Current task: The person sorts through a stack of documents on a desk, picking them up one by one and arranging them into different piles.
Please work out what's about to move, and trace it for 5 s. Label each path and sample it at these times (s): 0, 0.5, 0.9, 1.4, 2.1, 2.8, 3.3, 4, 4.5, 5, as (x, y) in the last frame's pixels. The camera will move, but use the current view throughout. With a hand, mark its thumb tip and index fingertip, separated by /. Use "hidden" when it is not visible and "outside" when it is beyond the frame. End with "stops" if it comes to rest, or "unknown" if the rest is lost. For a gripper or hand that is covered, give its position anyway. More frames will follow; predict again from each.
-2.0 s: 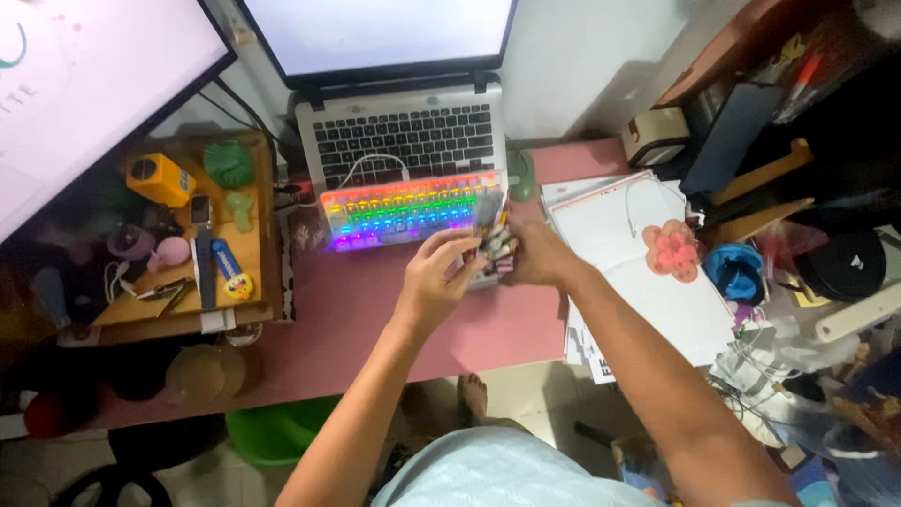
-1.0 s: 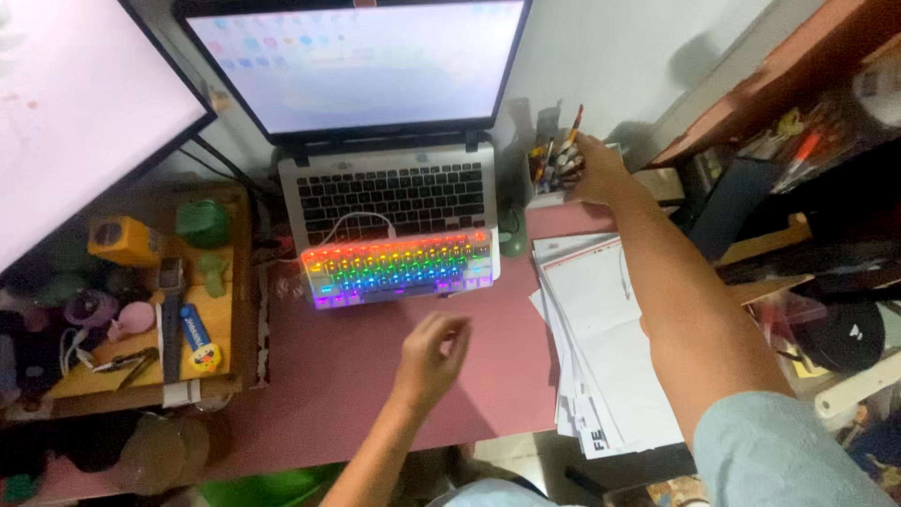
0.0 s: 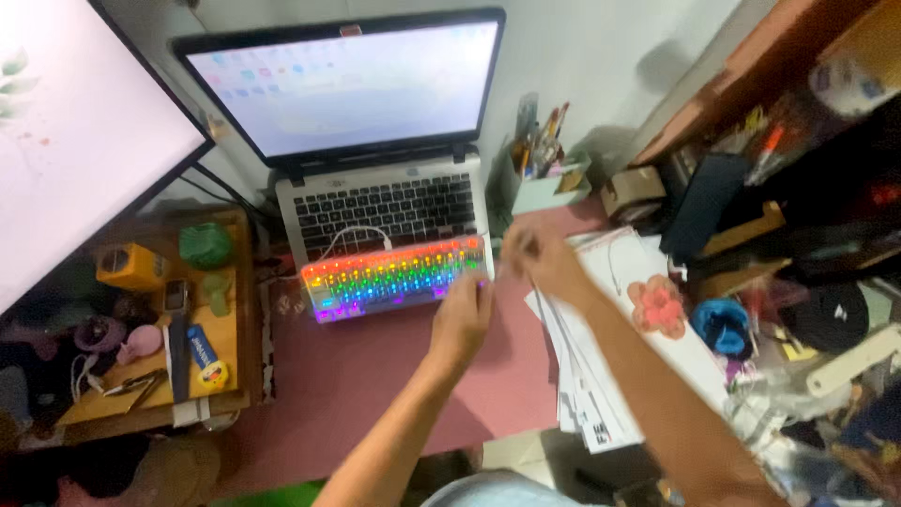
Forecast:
white pen: (489, 258) (560, 121) (551, 127) (546, 123) hidden hidden hidden hidden hidden hidden
pink pen-shaped cutter: hidden hidden hidden hidden (637, 372) (637, 372) (615, 352) (558, 361) (542, 127) (532, 134)
stack of documents: (619, 338) (604, 333) (617, 332) (612, 319) (491, 286) (468, 310) (420, 296) (384, 302) (376, 291) (372, 295)
left hand: (489, 286)/(487, 281) (578, 344)/(577, 346) (607, 334)/(589, 323) (600, 321)/(587, 302) (444, 339)/(436, 310) (417, 360)/(413, 346) (400, 362)/(395, 354) (371, 379)/(371, 367) (365, 368)/(366, 362) (370, 371)/(367, 362)
right hand: (508, 248)/(514, 241) (565, 136)/(570, 109) (560, 130)/(559, 125) (547, 138)/(539, 118) (543, 299)/(536, 275) (505, 340)/(504, 306) (598, 355)/(610, 362) (563, 346)/(557, 346) (543, 132)/(551, 98) (538, 152)/(534, 103)

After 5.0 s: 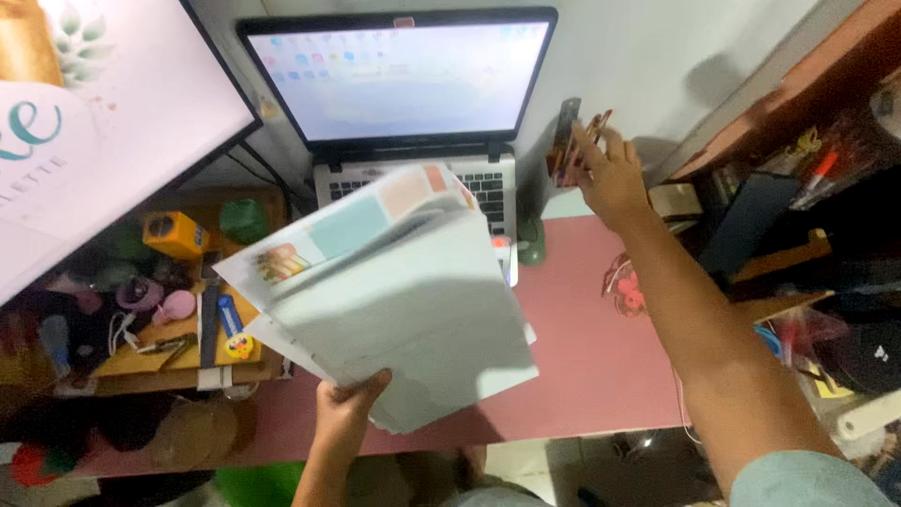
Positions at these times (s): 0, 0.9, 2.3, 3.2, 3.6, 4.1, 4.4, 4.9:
stack of documents: (394, 303) (447, 394) (427, 404) stops
sheet with cartoon illustration: hidden (439, 382) (518, 315) (604, 347) (587, 355) hidden hidden hidden
laminated Lupang Hinirang sheet: hidden hidden (456, 395) (496, 406) (694, 347) (588, 352) (578, 373) (572, 484)
large blank white sheet: hidden hidden hidden (386, 379) (386, 379) (428, 367) (432, 369) (498, 374)
left hand: (384, 377)/(382, 367) (453, 452)/(465, 449) (434, 393)/(456, 379) (480, 473)/(501, 452) (465, 446)/(477, 395) (424, 405)/(431, 394) (429, 408)/(435, 393) (413, 400)/(363, 354)
right hand: (575, 173)/(575, 123) (514, 382)/(514, 356) (618, 351)/(591, 332) (583, 335)/(576, 289) (734, 350)/(745, 328) (612, 339)/(636, 317) (589, 330)/(609, 317) (571, 363)/(566, 344)

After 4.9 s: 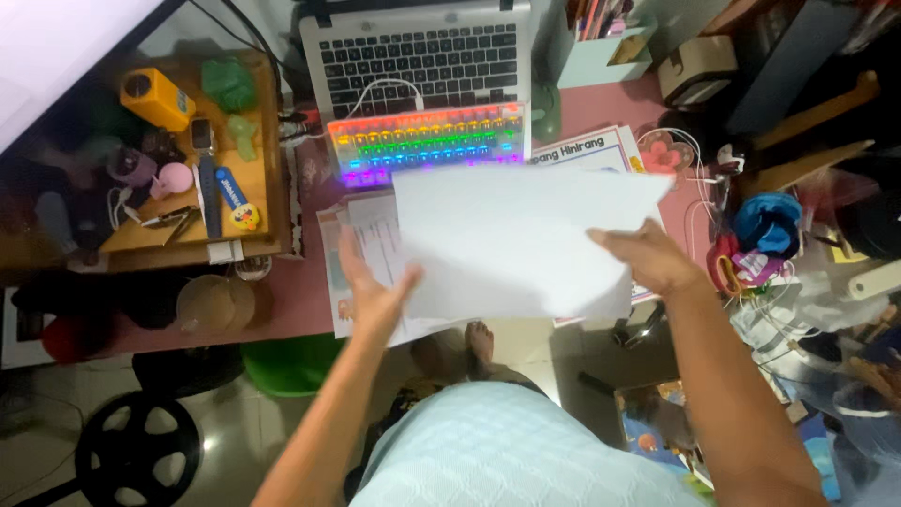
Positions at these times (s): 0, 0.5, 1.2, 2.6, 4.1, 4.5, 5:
large blank white sheet: (514, 242) (488, 233) (655, 175) (634, 220) stops
folded white paper towel: hidden hidden hidden (512, 177) (452, 192) (107, 156) (156, 189)
left hand: (424, 273)/(371, 228) (418, 256)/(416, 249) (495, 205)/(508, 156) (489, 224)/(468, 207) (466, 221)/(454, 193) (128, 189)/(106, 182) (474, 268)/(477, 218)
right hand: (591, 236)/(586, 219) (558, 242)/(555, 229) (798, 179)/(781, 150) (542, 210)/(542, 202) (481, 218)/(477, 190) (471, 203)/(464, 173) (482, 230)/(484, 202)

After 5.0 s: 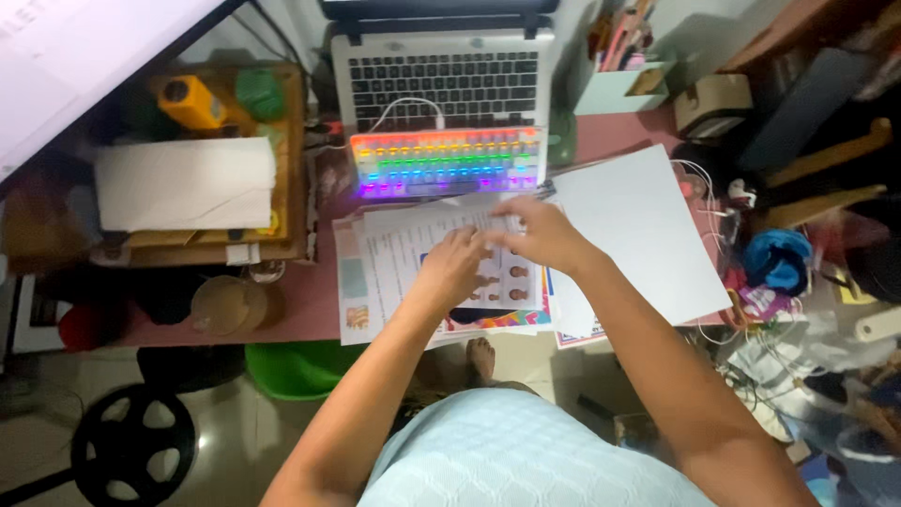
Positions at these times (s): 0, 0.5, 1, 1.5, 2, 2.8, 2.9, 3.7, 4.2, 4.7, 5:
ID photo sheet: (507, 279) (508, 243) (538, 183) (588, 182) (594, 183) (651, 205) (649, 210) (532, 218) hidden hidden hidden
colorful portrait photo: (500, 318) (500, 318) (500, 318) (496, 248) (658, 130) (725, 189) (720, 191) hidden hidden hidden hidden
blue Scholar writing pad: (427, 270) (427, 270) (427, 270) (427, 270) (427, 270) (496, 282) (508, 262) (543, 242) (657, 242) (694, 241) (694, 241)
bundle of small white sheets: hidden hidden hidden hidden hidden hidden hidden (521, 277) (521, 277) (502, 255) (493, 263)
left hand: (480, 277)/(486, 229) (476, 247)/(474, 202) (469, 303)/(468, 245) (448, 246)/(439, 233) (484, 276)/(477, 228) (459, 270)/(460, 250) (457, 256)/(459, 239) (503, 239)/(501, 196) (472, 287)/(475, 224) (450, 277)/(444, 229) (430, 277)/(417, 231)
right hand: (491, 239)/(494, 212) (516, 252)/(517, 227) (560, 211)/(558, 197) (589, 217)/(583, 212) (616, 210)/(615, 215) (656, 240)/(677, 208) (648, 240)/(673, 209) (545, 240)/(545, 233) (665, 231)/(686, 204) (582, 256)/(597, 261) (578, 310)/(592, 295)

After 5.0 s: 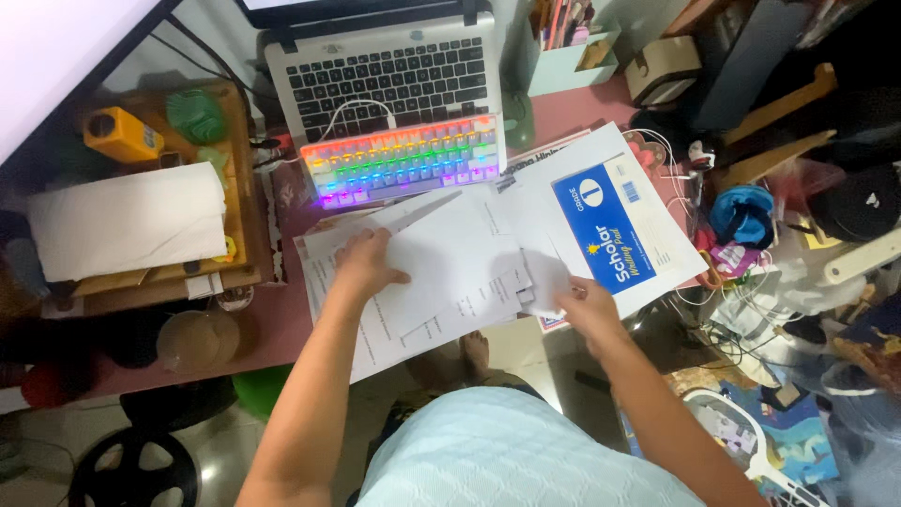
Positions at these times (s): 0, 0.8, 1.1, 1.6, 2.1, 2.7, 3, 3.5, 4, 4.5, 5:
bundle of small white sheets: (450, 268) (450, 266) (451, 268) (474, 236) (461, 261) (458, 250) (499, 227) (456, 266) (473, 237) (501, 181) (487, 233)
small expense tracker sheet: (542, 275) (536, 251) (542, 215) (543, 214) (538, 218) (593, 177) (520, 183) hidden hidden hidden hidden
small expense tracker sheet: hidden hidden hidden hidden hidden (544, 219) (544, 219) (541, 214) (538, 176) hidden hidden
left hand: (406, 282)/(388, 238) (409, 279)/(393, 242) (409, 264)/(397, 253) (433, 250)/(452, 248) (433, 270)/(431, 259) (426, 263)/(431, 257) (439, 224)/(446, 213) (429, 272)/(422, 260) (433, 250)/(432, 232) (426, 214)/(430, 189) (407, 250)/(397, 229)
right hand: (557, 298)/(570, 281) (532, 268)/(532, 267) (564, 235)/(582, 236) (500, 291)/(469, 273) (545, 232)/(573, 219) (634, 155)/(637, 140) (520, 170)/(516, 147) (570, 230)/(586, 228) (552, 182)/(552, 159) (601, 204)/(516, 174) (521, 240)/(517, 227)

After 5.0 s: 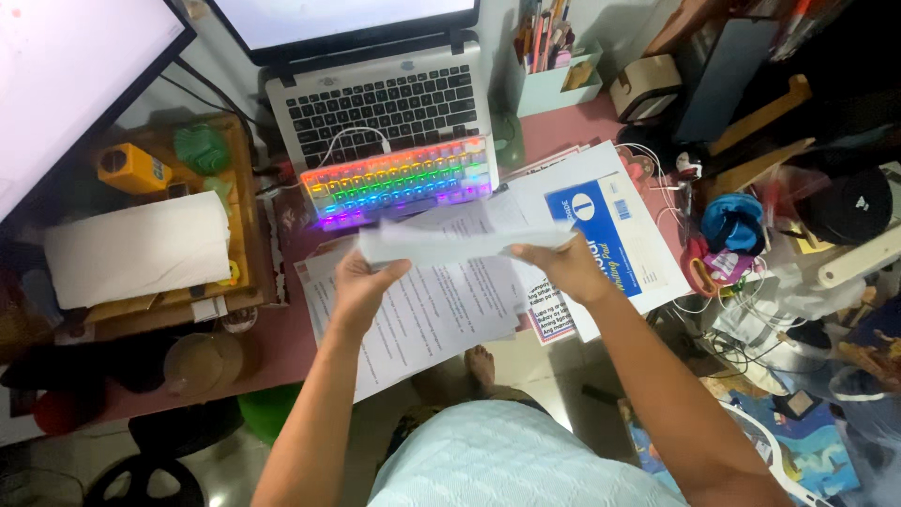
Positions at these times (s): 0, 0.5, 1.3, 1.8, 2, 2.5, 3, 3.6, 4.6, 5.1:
bundle of small white sheets: (465, 244) (459, 255) (444, 251) (457, 251) (447, 244) (416, 225) (418, 232) (452, 251) (469, 245) (459, 236)
small expense tracker sheet: (518, 211) (518, 211) (518, 211) (518, 211) (518, 211) (520, 248) (530, 174) (474, 205) hidden hidden
left hand: (404, 265)/(394, 245) (420, 272)/(413, 251) (415, 249)/(382, 215) (440, 271)/(432, 254) (423, 260)/(422, 255) (399, 251)/(397, 240) (407, 259)/(407, 249) (433, 265)/(433, 241) (438, 250)/(433, 218) (439, 255)/(424, 233)
right hand: (514, 252)/(510, 239) (497, 260)/(498, 241) (479, 245)/(478, 228) (481, 266)/(485, 242) (503, 277)/(519, 252) (530, 266)/(536, 274) (577, 212)/(575, 188) (506, 232)/(501, 199) (484, 235)/(491, 215) (480, 254)/(487, 229)

